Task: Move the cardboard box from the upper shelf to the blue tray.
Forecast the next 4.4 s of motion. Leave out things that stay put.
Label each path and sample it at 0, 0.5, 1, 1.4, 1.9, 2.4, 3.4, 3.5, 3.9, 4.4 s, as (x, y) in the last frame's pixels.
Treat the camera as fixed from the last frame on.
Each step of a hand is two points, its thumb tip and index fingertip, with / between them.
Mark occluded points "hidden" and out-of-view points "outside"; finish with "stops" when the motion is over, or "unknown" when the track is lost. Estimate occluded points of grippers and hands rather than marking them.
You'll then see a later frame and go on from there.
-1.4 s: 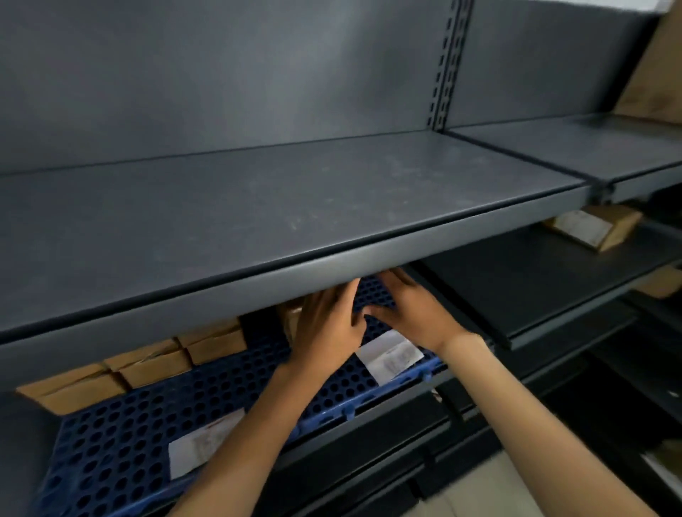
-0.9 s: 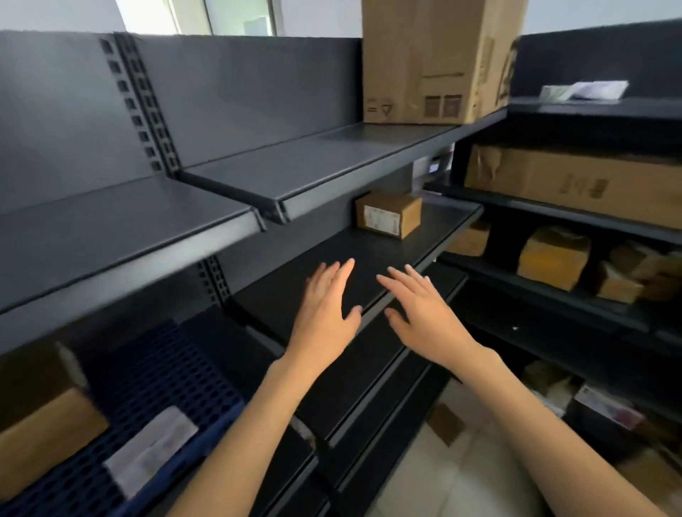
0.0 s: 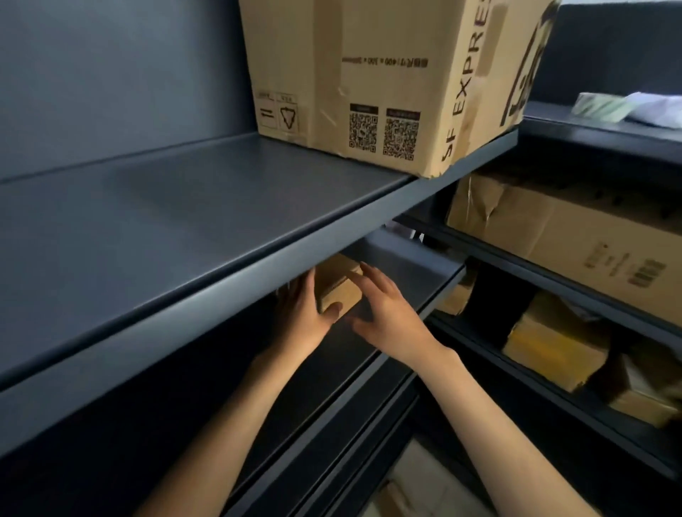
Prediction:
brown taped cardboard box with white label: (335, 285) (327, 293) (103, 449) outside outside outside outside outside outside outside
left hand: (342, 305)/(311, 258) (340, 293)/(318, 270) (134, 501)/(98, 448) unknown
right hand: (350, 320)/(350, 270) (335, 293)/(320, 263) (158, 475)/(115, 428) unknown

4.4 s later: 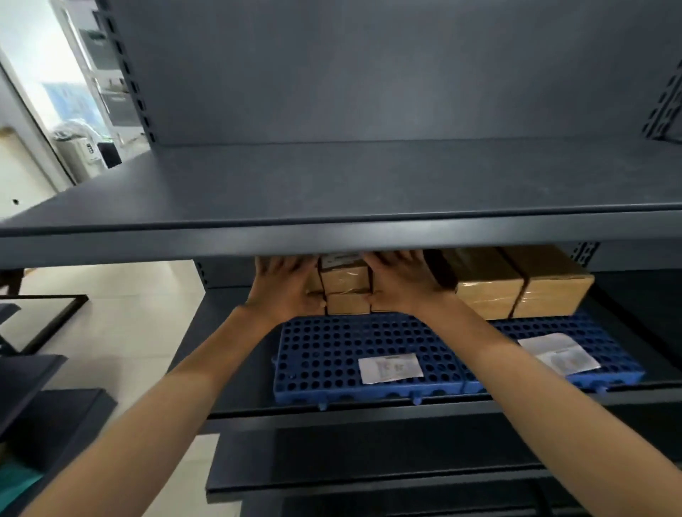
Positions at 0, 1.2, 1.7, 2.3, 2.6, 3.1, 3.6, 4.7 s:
left hand: (326, 305)/(317, 246) (326, 293)/(314, 284) (328, 296)/(313, 283) (330, 296)/(312, 288) (332, 294)/(320, 263) (331, 297)/(329, 249) (332, 295)/(333, 246) (394, 384)/(383, 356)
right hand: (361, 300)/(359, 244) (363, 307)/(374, 274) (372, 301)/(374, 277) (375, 302)/(383, 276) (376, 303)/(375, 259) (373, 298)/(367, 246) (375, 300)/(366, 248) (402, 384)/(395, 349)

